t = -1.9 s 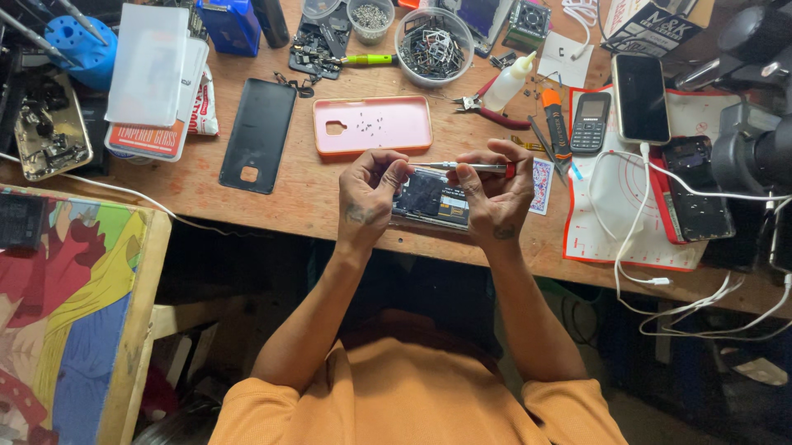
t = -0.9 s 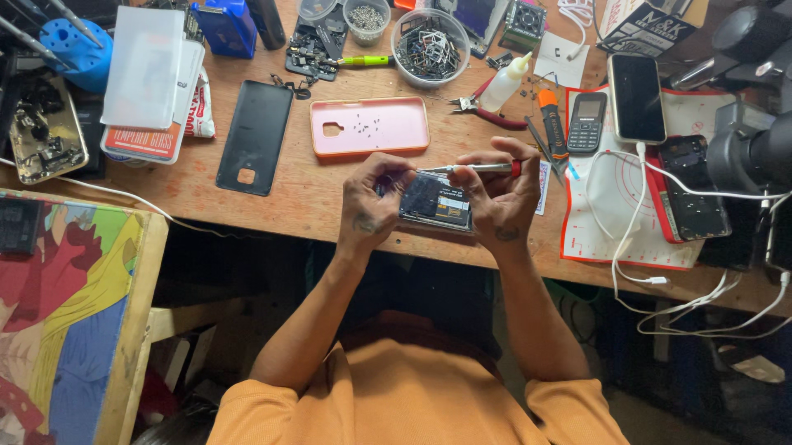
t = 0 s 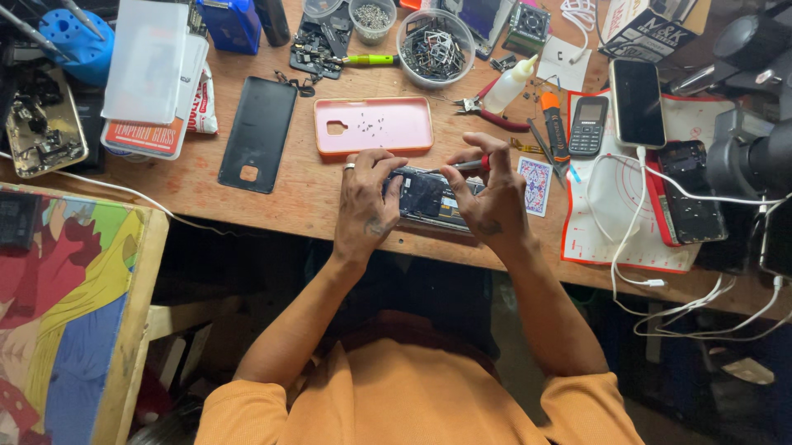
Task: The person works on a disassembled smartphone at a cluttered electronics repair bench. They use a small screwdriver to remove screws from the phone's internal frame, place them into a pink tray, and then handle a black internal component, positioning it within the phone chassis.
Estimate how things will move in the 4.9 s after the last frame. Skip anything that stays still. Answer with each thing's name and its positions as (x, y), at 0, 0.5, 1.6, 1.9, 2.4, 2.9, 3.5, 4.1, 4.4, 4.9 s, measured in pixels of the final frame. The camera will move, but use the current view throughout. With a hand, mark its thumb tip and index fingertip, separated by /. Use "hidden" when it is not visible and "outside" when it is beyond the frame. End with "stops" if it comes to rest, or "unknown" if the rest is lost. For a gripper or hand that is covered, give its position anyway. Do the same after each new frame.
small red-handled screwdriver: (460, 167) (444, 163) (432, 151) (432, 151) (432, 151) (433, 152) (433, 154) (445, 132) (415, 167) (429, 168)
left hand: (399, 179)/(403, 160) (401, 182)/(404, 169) (402, 182)/(405, 171) (402, 181)/(406, 171) (402, 180)/(405, 171) (401, 181)/(405, 171) (401, 181)/(405, 169) (403, 204)/(411, 198) (403, 233)/(411, 229) (388, 213)/(398, 213)
right hand: (446, 169)/(470, 137) (431, 166)/(447, 130) (424, 149)/(425, 123) (414, 147)/(423, 129) (425, 147)/(423, 123) (418, 145)/(420, 128) (414, 156)/(427, 133) (430, 125)/(426, 99) (400, 177)/(375, 158) (411, 176)/(408, 179)

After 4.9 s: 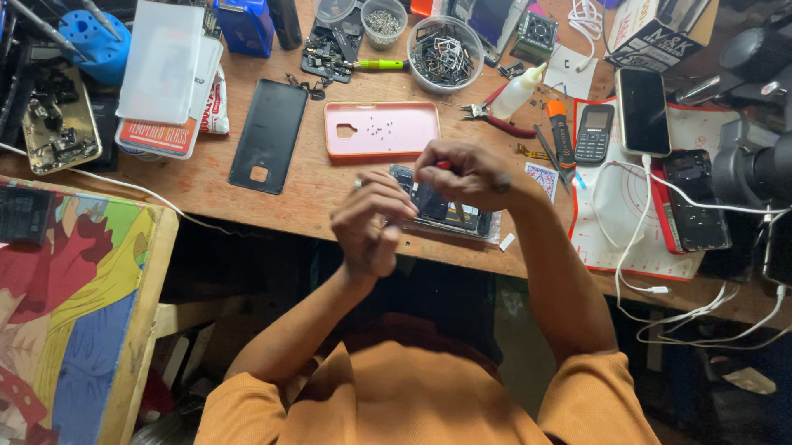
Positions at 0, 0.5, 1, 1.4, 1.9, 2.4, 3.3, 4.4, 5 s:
small red-handled screwdriver: (439, 168) (459, 124) (419, 128) (425, 130) (463, 175) (457, 197) (431, 200) hidden hidden
left hand: (399, 213)/(409, 213) (395, 230)/(377, 217) (361, 211)/(359, 209) (358, 178)/(357, 174) (404, 220)/(402, 188) (400, 221)/(401, 188) (409, 213)/(400, 186) stops
right hand: (421, 176)/(418, 179) (467, 111)/(474, 109) (416, 129)/(425, 119) (425, 130)/(434, 121) (457, 178)/(473, 164) (451, 201)/(464, 184) (418, 213)/(423, 172) (416, 197)/(409, 174) (414, 200)/(419, 175)

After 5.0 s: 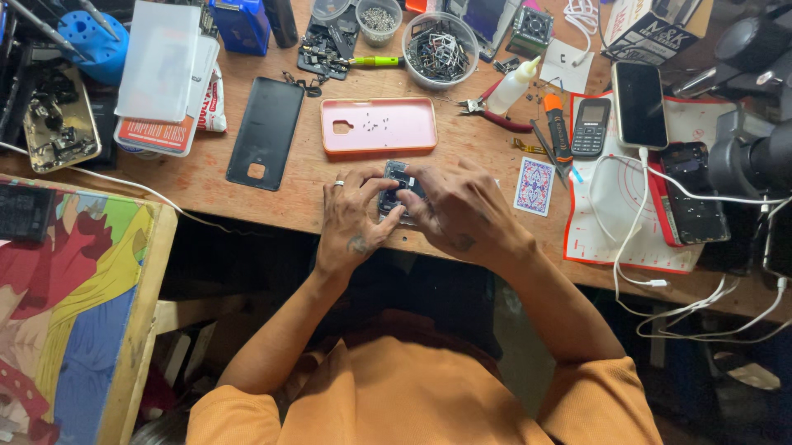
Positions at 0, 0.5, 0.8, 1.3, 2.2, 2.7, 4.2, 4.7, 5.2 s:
small red-handled screwdriver: hidden hidden hidden (429, 192) (418, 117) (434, 137) (430, 198) (428, 196) (413, 194)
left hand: (402, 212)/(392, 185) (402, 213)/(392, 186) (401, 213)/(393, 186) (401, 211)/(392, 186) (396, 209)/(392, 186) (385, 201)/(382, 172) (394, 207)/(387, 186) (390, 204)/(386, 186) (385, 202)/(387, 184)
right hand: (407, 198)/(411, 173) (416, 194)/(412, 172) (408, 202)/(418, 176) (415, 197)/(428, 170) (403, 120)/(419, 110) (424, 139)/(440, 127) (418, 207)/(428, 190) (415, 206)/(425, 189) (394, 200)/(402, 172)

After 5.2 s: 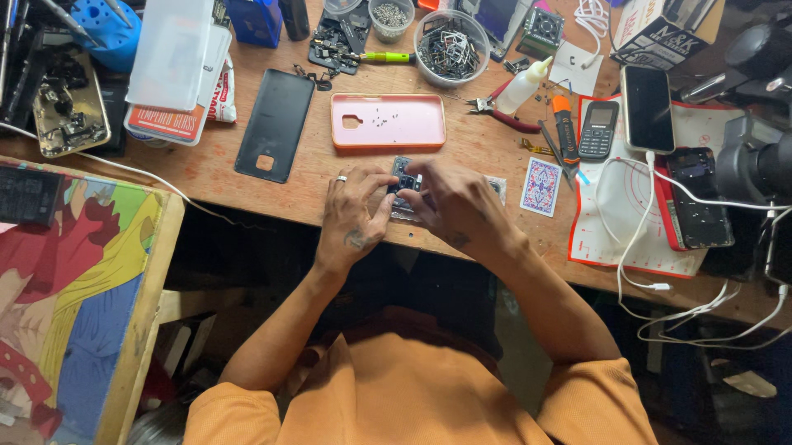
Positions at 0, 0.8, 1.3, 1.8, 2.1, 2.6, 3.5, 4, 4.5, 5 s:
small red-handled screwdriver: (422, 192) hidden hidden hidden (423, 186) (425, 120) (433, 140) (432, 180) (430, 181) (426, 181)
left hand: (391, 199)/(394, 181) (388, 198)/(393, 180) (389, 200)/(392, 180) (390, 198)/(392, 180) (377, 186)/(389, 170) (361, 186)/(371, 163) (364, 185)/(372, 166) (365, 197)/(384, 188) (365, 197)/(384, 188) (379, 198)/(383, 191)
right hand: (403, 197)/(412, 169) (393, 195)/(400, 179) (400, 191)/(400, 168) (401, 189)/(398, 174) (402, 194)/(413, 164) (416, 121)/(426, 100) (429, 144)/(442, 121) (420, 192)/(429, 163) (416, 191)/(425, 163) (410, 193)/(418, 161)

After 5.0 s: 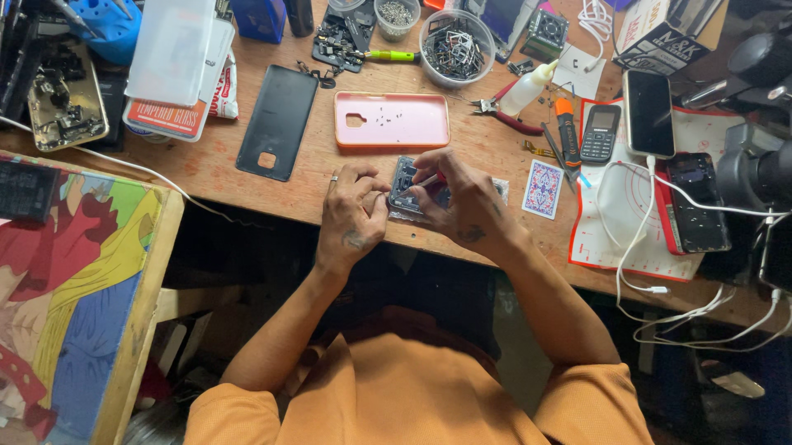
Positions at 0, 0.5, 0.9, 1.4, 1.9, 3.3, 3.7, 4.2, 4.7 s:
small red-handled screwdriver: (429, 182) (426, 183) hidden hidden hidden (435, 111) (430, 106) (440, 131) (446, 158)
right hand: (413, 193)/(422, 162) (411, 194)/(417, 165) (392, 192)/(397, 161) (397, 186)/(396, 161) (382, 192)/(385, 175) (426, 114)/(440, 98) (423, 108)/(435, 94) (432, 131)/(448, 113) (432, 162)/(446, 143)

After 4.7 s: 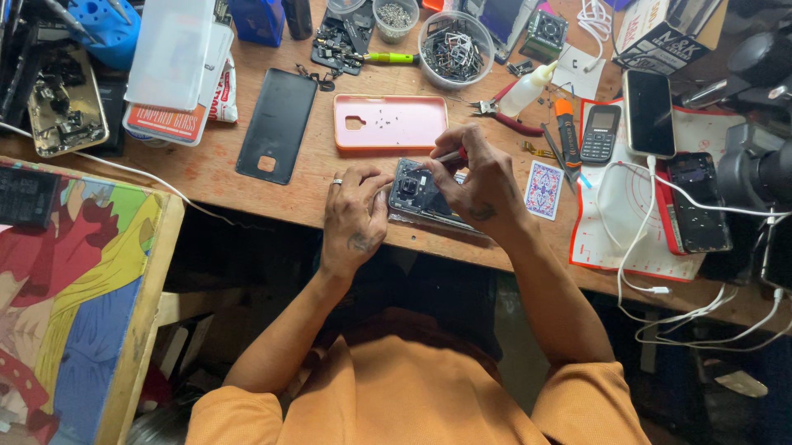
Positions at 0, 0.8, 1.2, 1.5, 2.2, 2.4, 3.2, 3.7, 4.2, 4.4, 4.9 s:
small red-handled screwdriver: (444, 158) (443, 162) (435, 174) (432, 176) (428, 177) (426, 177) (418, 178) (413, 179) (414, 179) (414, 179) (420, 170)
left hand: (382, 193)/(390, 178) (382, 192)/(390, 178) (382, 191)/(390, 178) (381, 192)/(390, 178) (385, 195)/(390, 178) (385, 195)/(390, 179) (385, 197)/(390, 176) (412, 216)/(391, 181) stops
right hand: (430, 163)/(444, 144) (428, 169)/(440, 151) (421, 185)/(429, 165) (419, 185)/(426, 166) (416, 188)/(419, 164) (414, 189)/(416, 165) (397, 184)/(406, 152) (408, 179)/(397, 142) (398, 179)/(396, 160) (404, 173)/(401, 147) (399, 173)/(397, 152)

